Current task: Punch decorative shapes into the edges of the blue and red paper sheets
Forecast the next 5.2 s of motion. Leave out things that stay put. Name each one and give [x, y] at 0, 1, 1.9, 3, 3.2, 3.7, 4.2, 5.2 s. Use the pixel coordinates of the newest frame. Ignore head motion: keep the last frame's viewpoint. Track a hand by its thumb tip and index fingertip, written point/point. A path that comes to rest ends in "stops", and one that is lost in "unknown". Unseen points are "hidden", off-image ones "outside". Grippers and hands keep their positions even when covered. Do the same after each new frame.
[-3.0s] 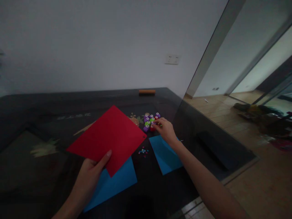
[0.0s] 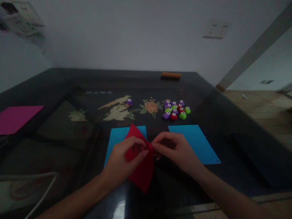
red paper sheet: [141, 161] [133, 156] [131, 155] [142, 140] [155, 123] [210, 105] [197, 112] [173, 122]
left hand: [147, 150]/[147, 150] [146, 151]/[146, 154] [146, 150]/[145, 155] [161, 165]/[163, 167] [166, 162]/[167, 165] [160, 139]/[159, 140] [162, 142]/[159, 142] [148, 126]/[156, 116]
right hand: [151, 146]/[151, 148] [150, 151]/[147, 153] [149, 152]/[150, 155] [162, 127]/[164, 128] [178, 113]/[180, 115] [246, 97]/[243, 102] [235, 101]/[233, 105] [213, 106]/[210, 109]

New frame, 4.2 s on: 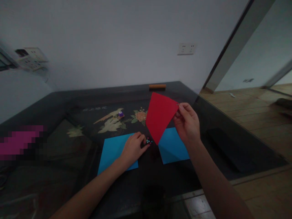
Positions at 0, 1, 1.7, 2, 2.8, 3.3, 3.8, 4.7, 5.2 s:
red paper sheet: [160, 116] [147, 126] [144, 123] [146, 125] [145, 126] [141, 125] [144, 131] [177, 142] [173, 143]
left hand: [148, 145]/[145, 145] [132, 131]/[137, 123] [135, 129]/[135, 134] [136, 130]/[136, 135] [136, 130]/[136, 134] [130, 126]/[131, 129] [133, 128]/[132, 134] [153, 158]/[158, 155] [159, 171]/[167, 158]
right hand: [179, 106]/[181, 108] [169, 111]/[170, 113] [166, 112]/[166, 112] [165, 113]/[166, 115] [163, 114]/[162, 115] [161, 120]/[161, 118] [157, 125]/[158, 123] [186, 134]/[188, 130] [183, 136]/[185, 132]

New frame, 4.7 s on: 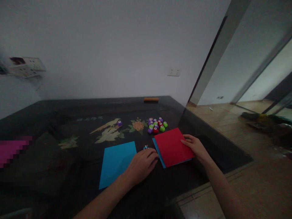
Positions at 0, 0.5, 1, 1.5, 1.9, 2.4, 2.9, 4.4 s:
left hand: [155, 161]/[160, 159] [161, 175]/[166, 162] [161, 175]/[166, 162] [161, 176]/[167, 163] [131, 144]/[135, 141] [115, 153]/[113, 144] [115, 157]/[114, 147] [117, 145]/[118, 141]
right hand: [180, 140]/[181, 136] [178, 141]/[179, 138] [180, 143]/[179, 138] [181, 142]/[179, 139] [173, 137]/[170, 133] [132, 149]/[131, 139] [131, 155]/[130, 142] [133, 154]/[139, 153]

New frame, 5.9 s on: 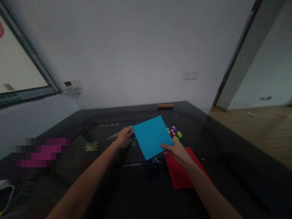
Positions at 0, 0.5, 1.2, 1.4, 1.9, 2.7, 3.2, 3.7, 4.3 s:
blue paper sheet: [153, 137] [155, 133] [162, 130] [163, 129] [162, 132] [160, 134] [160, 135] [160, 135] [155, 138]
purple craft punch: [133, 133] [136, 135] [143, 153] [143, 155] [145, 155] stops
right hand: [159, 145]/[162, 143] [162, 143]/[164, 140] [167, 139]/[170, 137] [168, 138]/[171, 136] [167, 141]/[170, 144] [166, 142]/[169, 146] [166, 143]/[168, 146] [166, 143]/[168, 146] [163, 146]/[164, 145]

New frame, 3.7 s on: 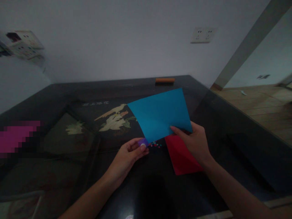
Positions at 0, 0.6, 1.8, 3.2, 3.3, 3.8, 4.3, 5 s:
blue paper sheet: [163, 116] [157, 121] [166, 121] stops
purple craft punch: [143, 144] [145, 144] [148, 148] stops
left hand: [147, 145]/[148, 140] [147, 145]/[146, 139] [151, 148]/[151, 143] stops
right hand: [172, 127]/[174, 130] [167, 130]/[168, 129] [156, 143]/[160, 149] [156, 141]/[159, 151] stops

